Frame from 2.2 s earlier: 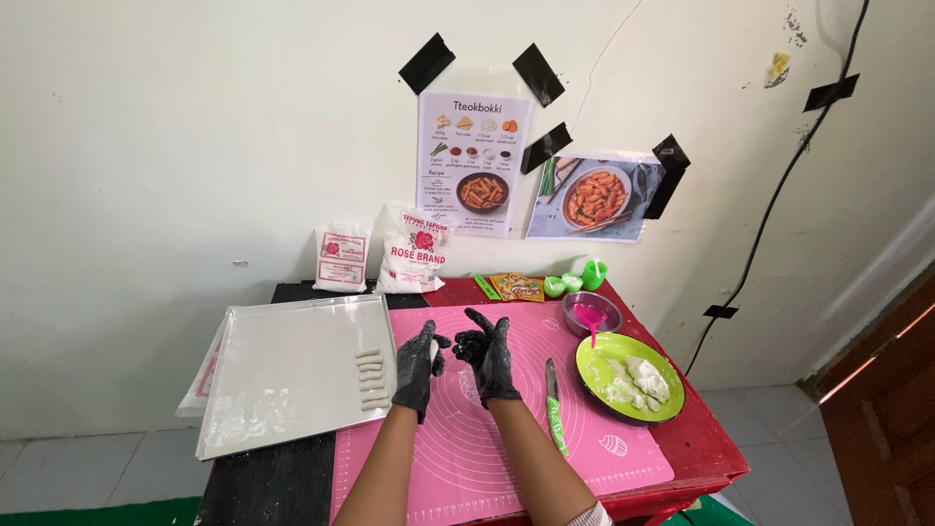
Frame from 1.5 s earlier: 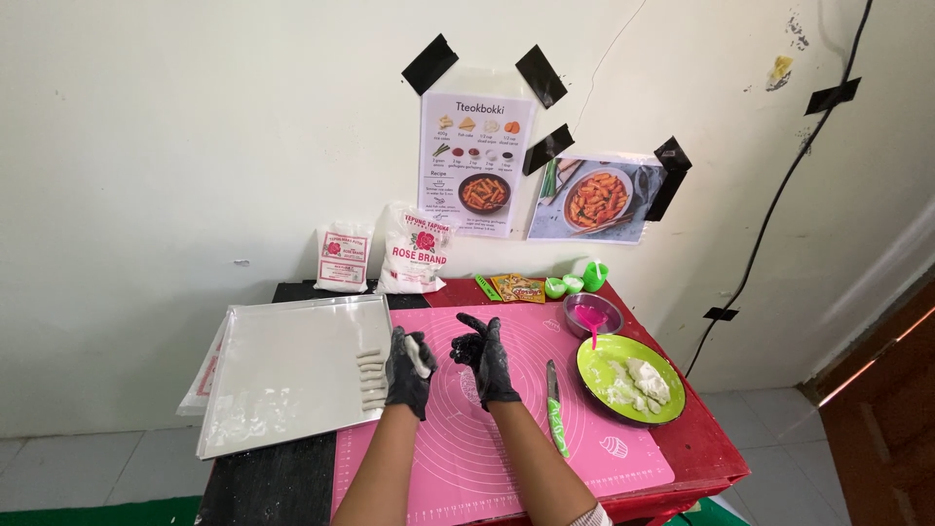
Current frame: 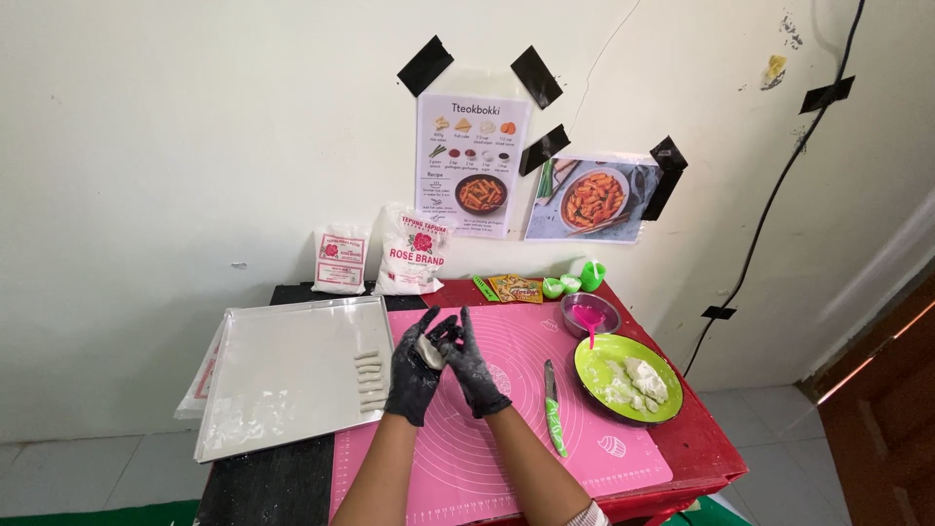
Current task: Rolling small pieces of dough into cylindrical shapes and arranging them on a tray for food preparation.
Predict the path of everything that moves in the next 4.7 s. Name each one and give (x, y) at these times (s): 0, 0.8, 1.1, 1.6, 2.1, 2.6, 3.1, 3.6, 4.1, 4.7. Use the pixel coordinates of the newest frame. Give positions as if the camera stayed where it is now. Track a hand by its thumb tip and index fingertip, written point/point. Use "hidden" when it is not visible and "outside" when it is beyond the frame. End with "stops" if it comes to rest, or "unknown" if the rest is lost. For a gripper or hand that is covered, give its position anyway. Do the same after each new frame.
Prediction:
white dough piece: (430, 352) (432, 353) (426, 353) (430, 352) (433, 343) (435, 362) (424, 349) (442, 349) (458, 349) (476, 348)
left hand: (416, 325)/(432, 307) (411, 325)/(437, 316) (406, 326)/(435, 320) (412, 326)/(440, 320) (416, 321)/(440, 315) (427, 330)/(462, 334) (410, 326)/(428, 309) (415, 336)/(417, 318) (396, 328)/(413, 309) (427, 334)/(434, 330)
right hand: (438, 340)/(463, 308) (435, 340)/(433, 338) (422, 346)/(424, 342) (412, 357)/(418, 351) (419, 354)/(423, 342) (429, 346)/(431, 330) (437, 343)/(437, 322) (445, 340)/(439, 331) (497, 316)/(483, 340) (480, 332)/(472, 317)

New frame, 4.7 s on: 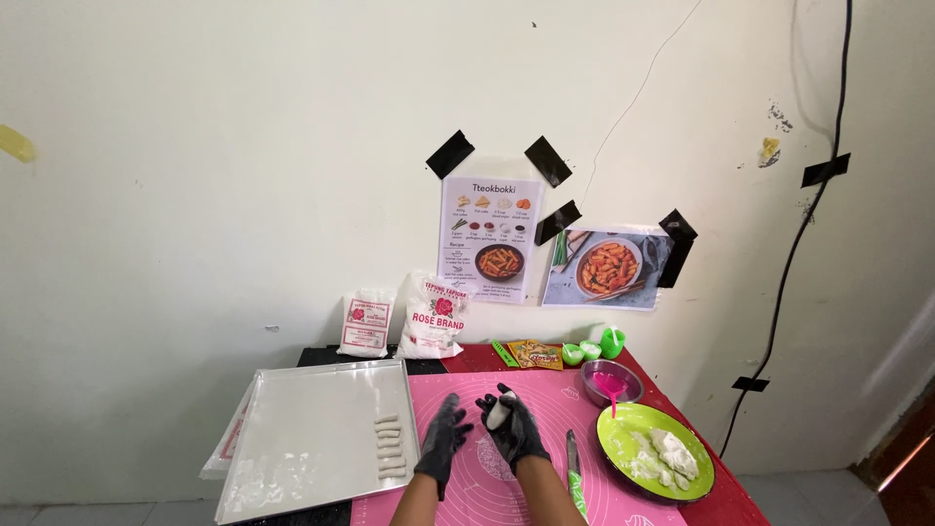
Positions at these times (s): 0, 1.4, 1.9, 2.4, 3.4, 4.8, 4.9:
white dough piece: (498, 413) (465, 414) (481, 416) (499, 418) hidden hidden hidden
right hand: (502, 396)/(494, 381) (453, 416)/(451, 406) (463, 408)/(460, 418) (503, 379)/(488, 406) (475, 397)/(483, 417) (474, 465)/(486, 425) (480, 428)/(496, 384)

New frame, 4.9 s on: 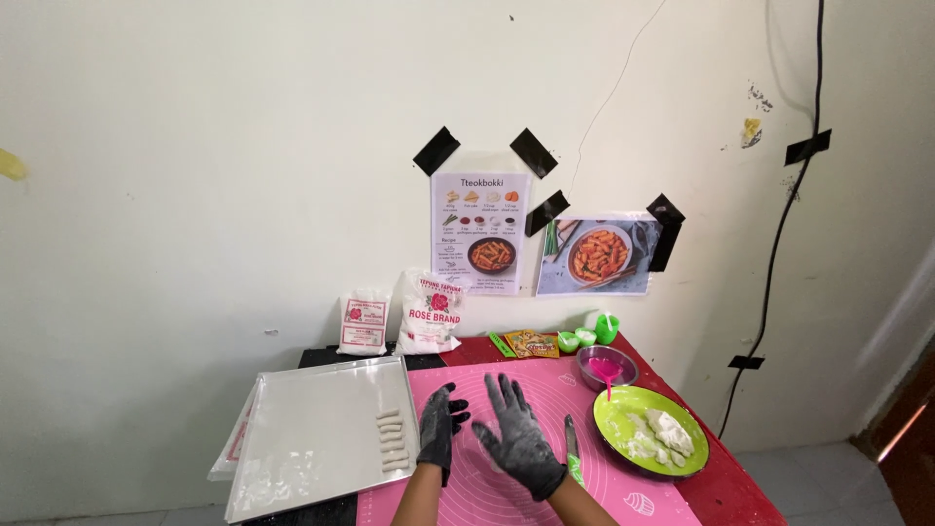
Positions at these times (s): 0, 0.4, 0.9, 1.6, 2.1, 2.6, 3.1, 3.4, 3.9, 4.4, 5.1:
white dough piece: hidden (503, 458) hidden hidden hidden hidden hidden hidden (471, 458) stops
left hand: (443, 391)/(456, 385) (501, 416)/(506, 416) (413, 377)/(432, 372) (420, 383)/(441, 377) (423, 383)/(443, 377) (437, 384)/(453, 382) (440, 387)/(454, 382) (438, 387)/(452, 383) (449, 391)/(458, 386) stops
right hand: (473, 421)/(488, 377) (507, 365)/(522, 333) (464, 428)/(476, 403) (445, 407)/(447, 383) (462, 454)/(462, 422) (482, 512)/(475, 464) (438, 445)/(445, 418) (433, 419)/(438, 386) (440, 434)/(437, 387) (472, 476)/(463, 440) (459, 458)/(455, 427)

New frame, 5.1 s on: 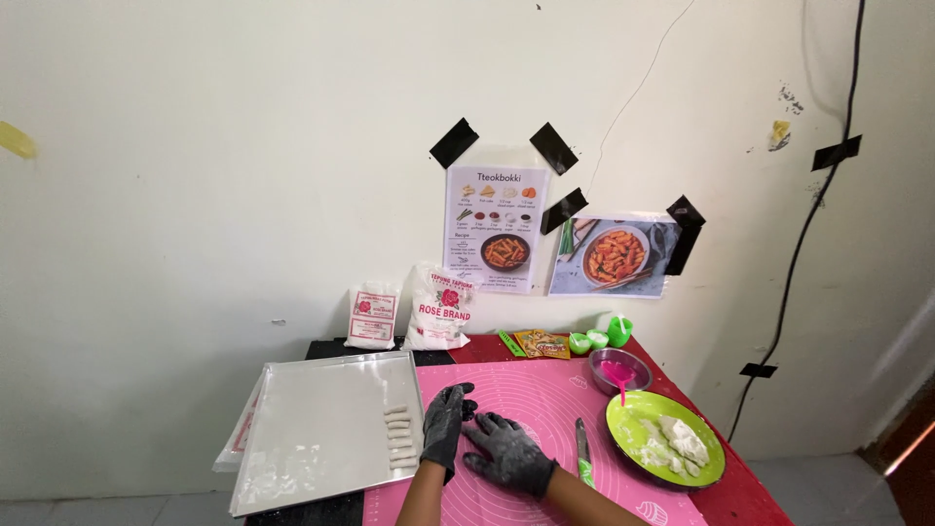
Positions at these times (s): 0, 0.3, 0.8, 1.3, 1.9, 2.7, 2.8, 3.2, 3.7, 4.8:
right hand: (463, 457)/(461, 426) (446, 422)/(445, 392) (447, 441)/(442, 420) (486, 493)/(479, 454) (458, 440)/(458, 405) (461, 445)/(451, 401) (464, 448)/(457, 412) (483, 479)/(475, 443) (464, 463)/(457, 424) (448, 430)/(442, 379)

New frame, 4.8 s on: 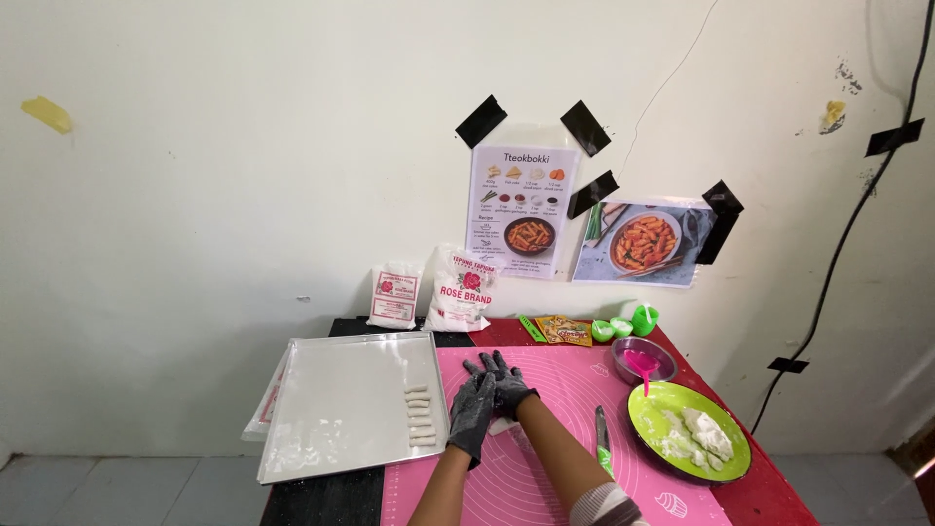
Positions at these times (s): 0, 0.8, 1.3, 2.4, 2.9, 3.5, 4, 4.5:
white dough piece: (501, 425) (510, 463) hidden (517, 432) (517, 432) (517, 432) (517, 432) (506, 438)
left hand: (491, 375)/(491, 371) (491, 375)/(503, 371) (490, 376)/(503, 372) (499, 374)/(495, 364) (516, 393)/(509, 377) (525, 412)/(527, 404) (514, 381)/(515, 384) (459, 365)/(464, 355)
right hand: (470, 411)/(465, 361) (496, 439)/(491, 412) (508, 463)/(503, 433) (481, 384)/(481, 336) (487, 358)/(488, 330) (534, 332)/(520, 314) (501, 338)/(491, 332) (470, 401)/(482, 364)

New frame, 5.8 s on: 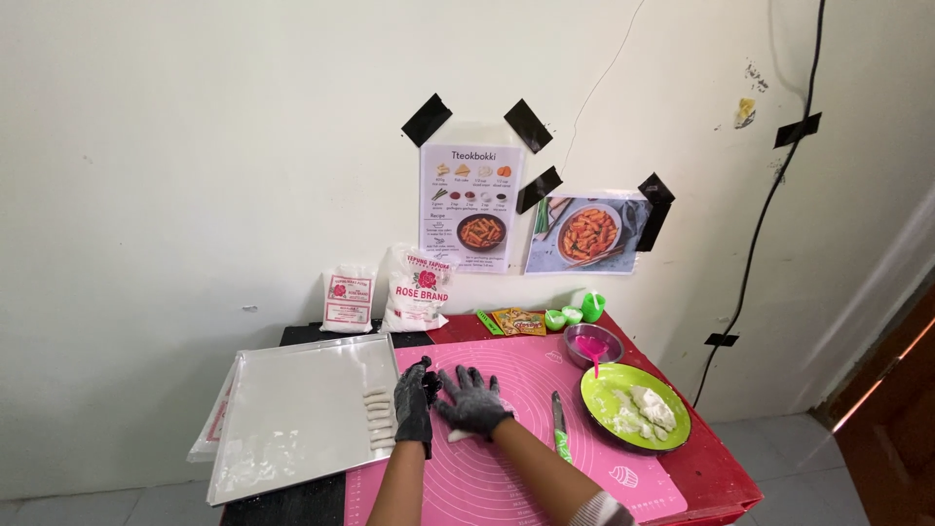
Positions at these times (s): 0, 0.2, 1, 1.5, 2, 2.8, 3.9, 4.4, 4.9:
white dough piece: (462, 434) (460, 420) (467, 424) (459, 437) (454, 436) (458, 416) (464, 452) (448, 430) (471, 415)
right hand: (431, 422)/(439, 369) (428, 391)/(434, 356) (433, 397)/(442, 364) (449, 425)/(452, 395) (441, 413)/(443, 382) (432, 386)/(436, 359) (455, 466)/(448, 427) (432, 416)/(439, 379) (482, 363)/(467, 355)

